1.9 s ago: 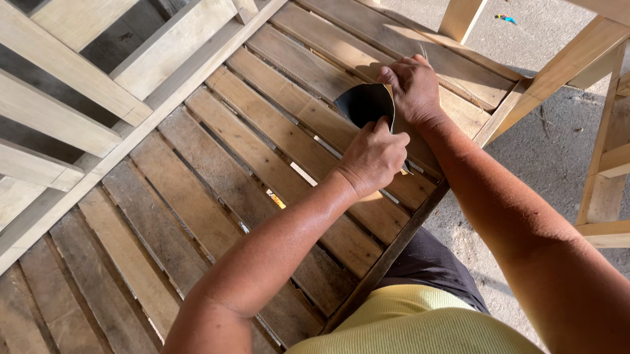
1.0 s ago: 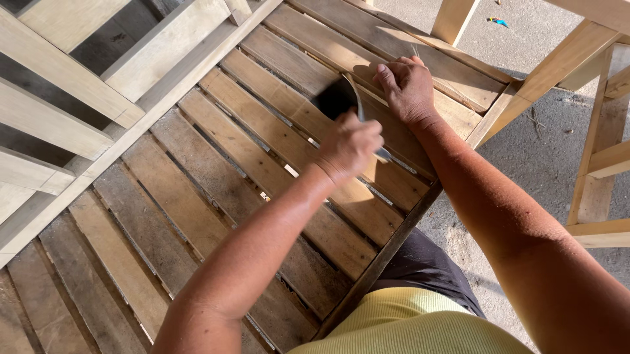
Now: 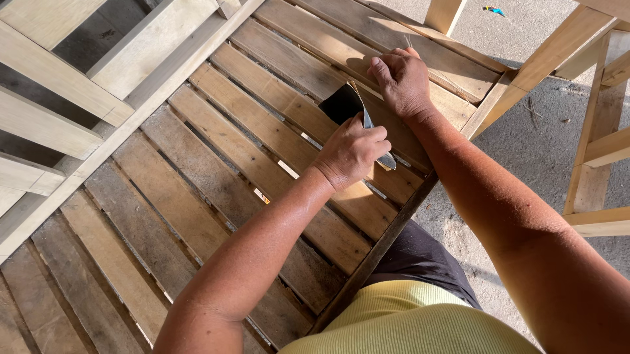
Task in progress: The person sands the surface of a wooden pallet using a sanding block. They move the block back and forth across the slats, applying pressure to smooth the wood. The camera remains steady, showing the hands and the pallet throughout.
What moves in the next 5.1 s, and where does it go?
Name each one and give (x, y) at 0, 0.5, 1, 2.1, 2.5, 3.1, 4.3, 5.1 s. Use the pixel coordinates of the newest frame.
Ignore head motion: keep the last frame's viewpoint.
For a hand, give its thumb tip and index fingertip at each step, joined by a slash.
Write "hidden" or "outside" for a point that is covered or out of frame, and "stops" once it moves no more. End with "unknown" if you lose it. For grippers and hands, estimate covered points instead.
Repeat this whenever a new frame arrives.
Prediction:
black sandpaper sheet: (354, 118) (289, 92) (355, 116) (277, 110) (309, 129) (304, 132) (296, 128) (312, 131)
left hand: (380, 147)/(375, 152) (323, 110)/(326, 115) (378, 146)/(378, 150) (312, 134)/(314, 135) (338, 150)/(343, 159) (342, 155)/(344, 158) (331, 143)/(332, 141) (341, 159)/(343, 161)

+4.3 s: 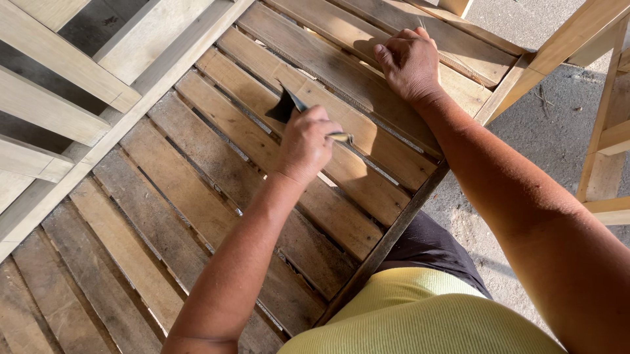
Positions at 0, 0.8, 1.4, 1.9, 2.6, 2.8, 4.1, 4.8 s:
black sandpaper sheet: (303, 115) (319, 118) (349, 124) (321, 104) (315, 97) (346, 118) (366, 133) (361, 152)
left hand: (339, 130)/(340, 129) (349, 147)/(351, 149) (366, 156)/(374, 108) (339, 137)/(344, 141) (331, 127)/(337, 136) (363, 148)/(364, 159) (375, 166)/(379, 174) (370, 177)/(377, 187)

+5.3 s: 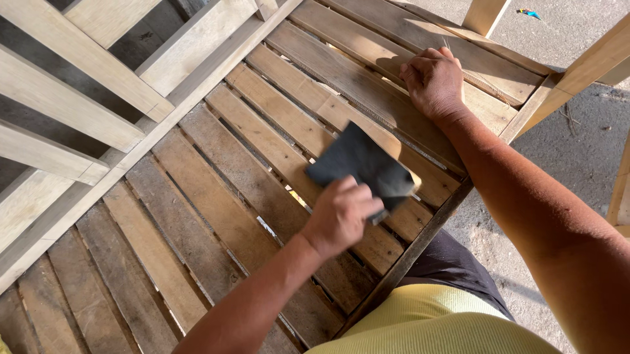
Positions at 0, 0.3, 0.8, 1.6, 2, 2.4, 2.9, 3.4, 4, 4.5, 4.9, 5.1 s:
black sandpaper sheet: (360, 170) (310, 140) (341, 165) (327, 153) (311, 139) (345, 166) (331, 159) (308, 140) (312, 148) (314, 150) (333, 161) (319, 157)
left hand: (363, 196)/(374, 206) (318, 171)/(329, 176) (343, 192)/(358, 202) (344, 186)/(345, 196) (316, 168)/(328, 176) (348, 193)/(359, 201) (345, 192)/(343, 203) (312, 171)/(328, 175) (319, 178)/(332, 181) (327, 180)/(338, 184) (344, 191)/(353, 195) (332, 182)/(344, 188)

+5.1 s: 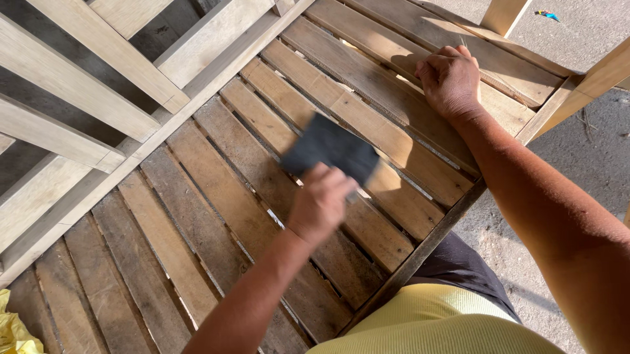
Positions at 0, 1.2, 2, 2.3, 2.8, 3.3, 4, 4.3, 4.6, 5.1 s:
black sandpaper sheet: (330, 154) (350, 161) (351, 159) (280, 101) (312, 129) (285, 106) (286, 102) (324, 136) (296, 113) (391, 195)
left hand: (342, 180)/(354, 186) (355, 193)/(362, 204) (354, 192)/(360, 198) (286, 133)/(299, 132) (318, 158)/(328, 162) (291, 137)/(303, 136) (291, 131)/(303, 124) (326, 169)/(335, 173) (300, 146)/(311, 145) (390, 227)/(401, 234)

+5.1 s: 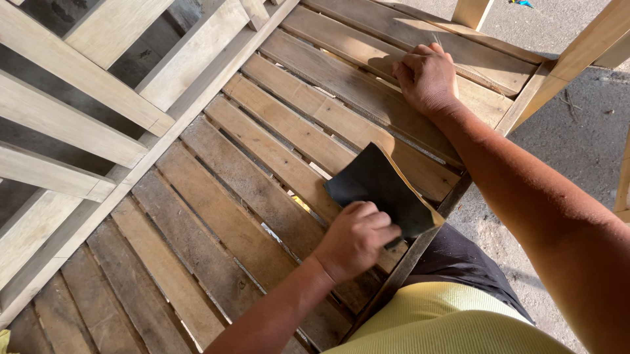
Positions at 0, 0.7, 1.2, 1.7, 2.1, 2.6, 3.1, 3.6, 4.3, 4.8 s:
black sandpaper sheet: (382, 195) (321, 155) (296, 135) (271, 114) (262, 100) (315, 119) (315, 99) (328, 104) (316, 109) (315, 108)
left hand: (384, 226)/(396, 232) (330, 188)/(339, 190) (303, 166)/(315, 165) (277, 144)/(291, 143) (269, 127)/(281, 125) (316, 144)/(326, 144) (279, 101)/(279, 83) (260, 104)/(255, 96) stops
right hand: (394, 64)/(400, 68) (396, 66)/(398, 70) (399, 65)/(404, 74) (406, 68)/(409, 73) (411, 67)/(415, 70) (365, 114)/(350, 52) (327, 113)/(324, 102) (325, 130)/(330, 111) (309, 137)/(300, 125) (303, 134)/(303, 136)

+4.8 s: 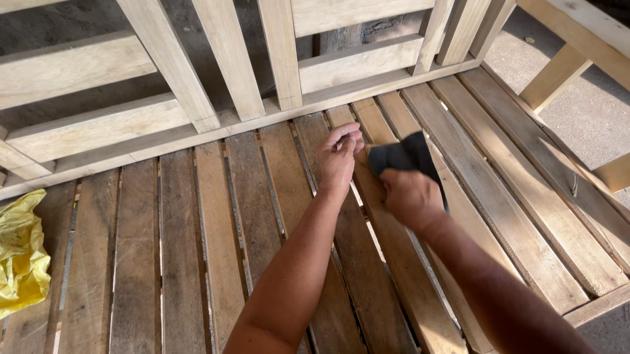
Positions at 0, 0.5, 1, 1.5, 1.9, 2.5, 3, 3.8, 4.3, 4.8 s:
black sandpaper sheet: (409, 167) (386, 126) (377, 111) (375, 112) (397, 148) (405, 158) (379, 113) (400, 147) (382, 116) (435, 207)
left hand: (355, 133)/(358, 124) (337, 131)/(335, 117) (342, 133)/(340, 117) (334, 134)/(333, 119) (337, 134)/(336, 118) (338, 133)/(339, 119) (338, 133)/(339, 115) (339, 130)/(342, 117) stops
right hand: (385, 183)/(382, 183) (368, 143)/(362, 142) (358, 128)/(354, 125) (356, 121)/(350, 119) (382, 166)/(375, 165) (383, 171)/(378, 173) (358, 125)/(355, 123) (381, 162)/(377, 164) (363, 135)/(358, 127) (408, 220)/(403, 217)

